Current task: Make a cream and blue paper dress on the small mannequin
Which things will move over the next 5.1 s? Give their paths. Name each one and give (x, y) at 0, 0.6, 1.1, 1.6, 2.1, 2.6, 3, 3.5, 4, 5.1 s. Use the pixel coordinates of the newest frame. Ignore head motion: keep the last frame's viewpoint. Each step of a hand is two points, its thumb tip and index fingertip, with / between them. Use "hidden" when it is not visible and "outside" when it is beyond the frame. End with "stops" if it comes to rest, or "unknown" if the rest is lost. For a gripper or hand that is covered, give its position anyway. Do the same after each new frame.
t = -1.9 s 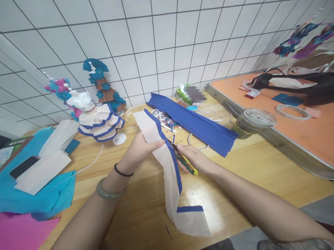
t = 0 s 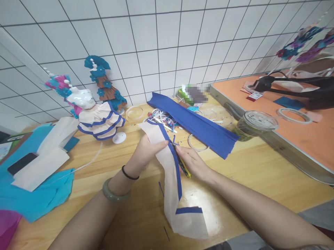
cream paper strip with blue trim: (171, 172) (171, 172) (173, 172) (174, 172) (175, 172) (176, 170) (175, 170) (175, 170) (175, 170) (161, 173)
yellow and black snips: (182, 164) (183, 163) (183, 163) (184, 164) (185, 164) (184, 163) (184, 164) (183, 162) (185, 164) (181, 157)
left hand: (169, 141)/(168, 133) (174, 146)/(171, 135) (174, 145)/(170, 136) (175, 145)/(171, 136) (174, 145)/(171, 136) (168, 138)/(167, 134) (169, 140)/(166, 133) (168, 139)/(165, 131) (169, 141)/(166, 132) (162, 146)/(168, 135)

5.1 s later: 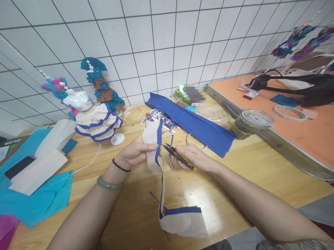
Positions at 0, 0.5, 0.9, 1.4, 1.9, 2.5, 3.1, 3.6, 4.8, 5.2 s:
cream paper strip with blue trim: (159, 174) (147, 184) (160, 175) (165, 172) (166, 172) (170, 172) (170, 172) (170, 172) (164, 173) (169, 171)
yellow and black snips: (179, 157) (190, 160) (190, 148) (179, 161) (181, 161) (182, 162) (182, 161) (182, 161) (185, 144) (186, 136)
left hand: (160, 146)/(165, 135) (154, 163)/(166, 146) (156, 142)/(159, 127) (161, 142)/(160, 128) (162, 141)/(161, 127) (168, 143)/(166, 131) (168, 143)/(167, 133) (168, 143)/(167, 131) (163, 138)/(160, 124) (172, 150)/(173, 136)
right hand: (176, 146)/(172, 164) (180, 149)/(183, 173) (183, 136)/(181, 156) (174, 147)/(176, 164) (175, 147)/(177, 165) (176, 144)/(180, 166) (177, 144)/(182, 168) (176, 144)/(182, 166) (188, 130)/(177, 142) (175, 143)/(177, 136)

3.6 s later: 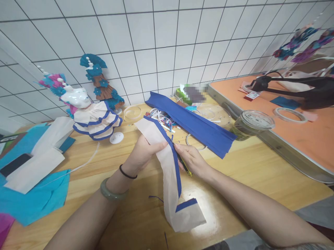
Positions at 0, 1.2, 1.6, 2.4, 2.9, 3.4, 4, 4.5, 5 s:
cream paper strip with blue trim: (170, 172) (163, 173) (168, 172) (168, 171) (169, 166) (165, 166) (163, 165) (152, 169) (154, 169)
yellow and black snips: (182, 162) (185, 144) (186, 137) (181, 141) (184, 137) (179, 141) (182, 138) (186, 133) (189, 138)
thin blue paper trimming: (172, 138) (172, 138) (172, 138) (172, 138) hidden hidden (170, 153) (167, 147) (166, 150)
left hand: (168, 143)/(167, 131) (163, 138)/(160, 123) (172, 150)/(173, 136) (166, 143)/(168, 136) (162, 139)/(159, 125) (160, 139)/(161, 132) (163, 145)/(164, 133) (157, 141)/(158, 129) (155, 136)/(154, 126)
right hand: (176, 144)/(181, 166) (189, 130)/(177, 142) (175, 143)/(177, 136) (169, 154)/(171, 136) (172, 147)/(174, 134) (169, 153)/(168, 141) (171, 150)/(170, 139) (178, 140)/(175, 135) (174, 149)/(183, 143)

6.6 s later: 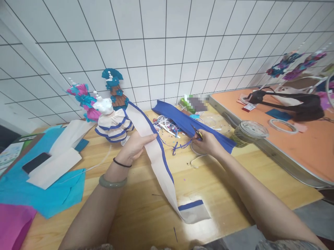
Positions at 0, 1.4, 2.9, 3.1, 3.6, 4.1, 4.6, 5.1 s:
cream paper strip with blue trim: (159, 165) (148, 160) (149, 158) (149, 159) stops
yellow and black snips: (198, 134) (186, 131) (168, 151) (168, 159) (165, 155) (163, 154) stops
thin blue paper trimming: (179, 147) (171, 141) (158, 131) stops
left hand: (158, 135)/(159, 126) (153, 135)/(155, 125) (151, 135)/(152, 126) (153, 137)/(154, 128) (156, 139)/(157, 131) (157, 139)/(157, 132) (158, 140)/(158, 134) (159, 139)/(159, 131)
right hand: (194, 140)/(196, 139) (180, 134)/(192, 140) (170, 145)/(165, 157) (166, 149)/(162, 160) (163, 144)/(158, 154) (163, 141)/(163, 161) stops

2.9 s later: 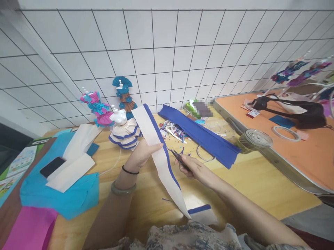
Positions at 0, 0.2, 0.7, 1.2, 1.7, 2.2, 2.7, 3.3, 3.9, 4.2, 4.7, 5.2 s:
yellow and black snips: (181, 160) (180, 168) (178, 165) (176, 164) (175, 163) (175, 162) (176, 162) (175, 162) (175, 163) (176, 163) (176, 162) (179, 159)
left hand: (164, 145)/(164, 136) (167, 147)/(166, 137) (169, 149)/(168, 140) (170, 148)/(169, 141) (171, 149)/(170, 143) (171, 148)/(170, 140) (172, 148)/(170, 141) (168, 142)/(167, 138) (167, 143)/(165, 136) stops
right hand: (182, 155)/(177, 166) (179, 159)/(174, 168) (176, 154)/(170, 162) (175, 151)/(175, 169) (175, 151)/(176, 169) (175, 150)/(176, 168) (175, 149)/(176, 166) (174, 150)/(176, 166) (175, 151)/(176, 169) (174, 151)/(176, 168) (174, 150)/(177, 166) (178, 150)/(179, 168)

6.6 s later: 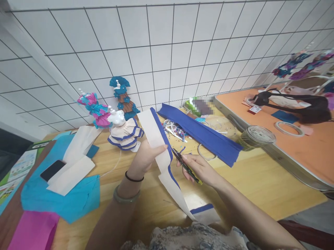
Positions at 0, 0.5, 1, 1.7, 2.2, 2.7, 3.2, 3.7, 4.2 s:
yellow and black snips: (186, 167) (184, 164) (182, 163) (182, 164) (182, 164) (180, 164) (180, 163) (180, 162) (180, 160)
left hand: (170, 146)/(168, 136) (173, 149)/(171, 143) (175, 149)/(172, 145) (175, 148)/(172, 143) (175, 146)/(172, 143) (168, 140)/(166, 137) stops
right hand: (183, 155)/(178, 167) (180, 152)/(177, 165) (180, 149)/(176, 161) (178, 149)/(176, 162) (178, 148)/(177, 162) (176, 152)/(178, 167) (177, 150)/(175, 164) (175, 154)/(179, 166) (179, 149)/(174, 162)

